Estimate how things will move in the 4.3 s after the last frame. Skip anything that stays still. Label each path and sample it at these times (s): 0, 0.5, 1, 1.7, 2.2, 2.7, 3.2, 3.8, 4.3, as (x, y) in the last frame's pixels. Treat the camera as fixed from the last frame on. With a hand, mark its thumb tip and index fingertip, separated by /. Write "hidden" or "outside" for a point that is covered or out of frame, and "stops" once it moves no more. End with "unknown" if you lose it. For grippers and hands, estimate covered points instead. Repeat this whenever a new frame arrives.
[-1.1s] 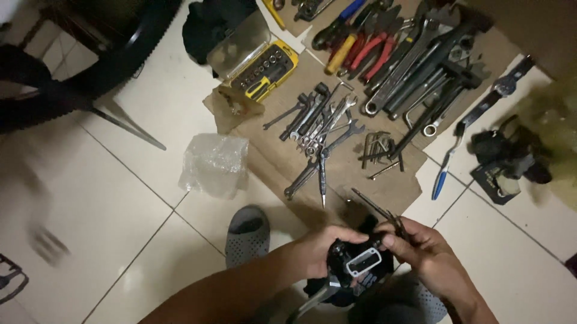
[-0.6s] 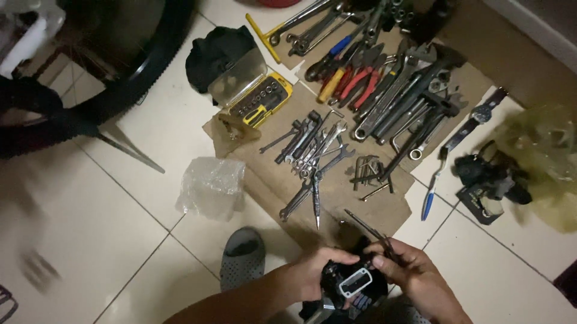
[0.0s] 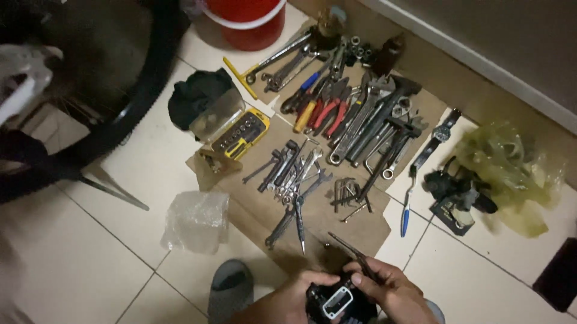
black brake master cylinder with silver lever: (332, 304) (316, 284) (294, 260) (286, 271) stops
wooden-handled screwdriver: (362, 260) (369, 264) (376, 265) stops
black cloth rag: (335, 317) (335, 317) (323, 306) (319, 302) stops
left hand: (339, 276)/(347, 283) (321, 260)/(331, 270) (292, 236)/(296, 247) (285, 281)/(289, 248) (289, 285)/(293, 251) (291, 286)/(292, 252) (289, 260)/(297, 258) (282, 252)/(292, 262) (286, 253)/(293, 264)
right hand: (353, 276)/(344, 268) (362, 278)/(366, 277) (354, 307)/(350, 297) (333, 284)/(323, 256) (330, 282)/(324, 252) (327, 288)/(320, 259) (334, 275)/(323, 248) (332, 277)/(323, 255) (325, 288)/(319, 267)

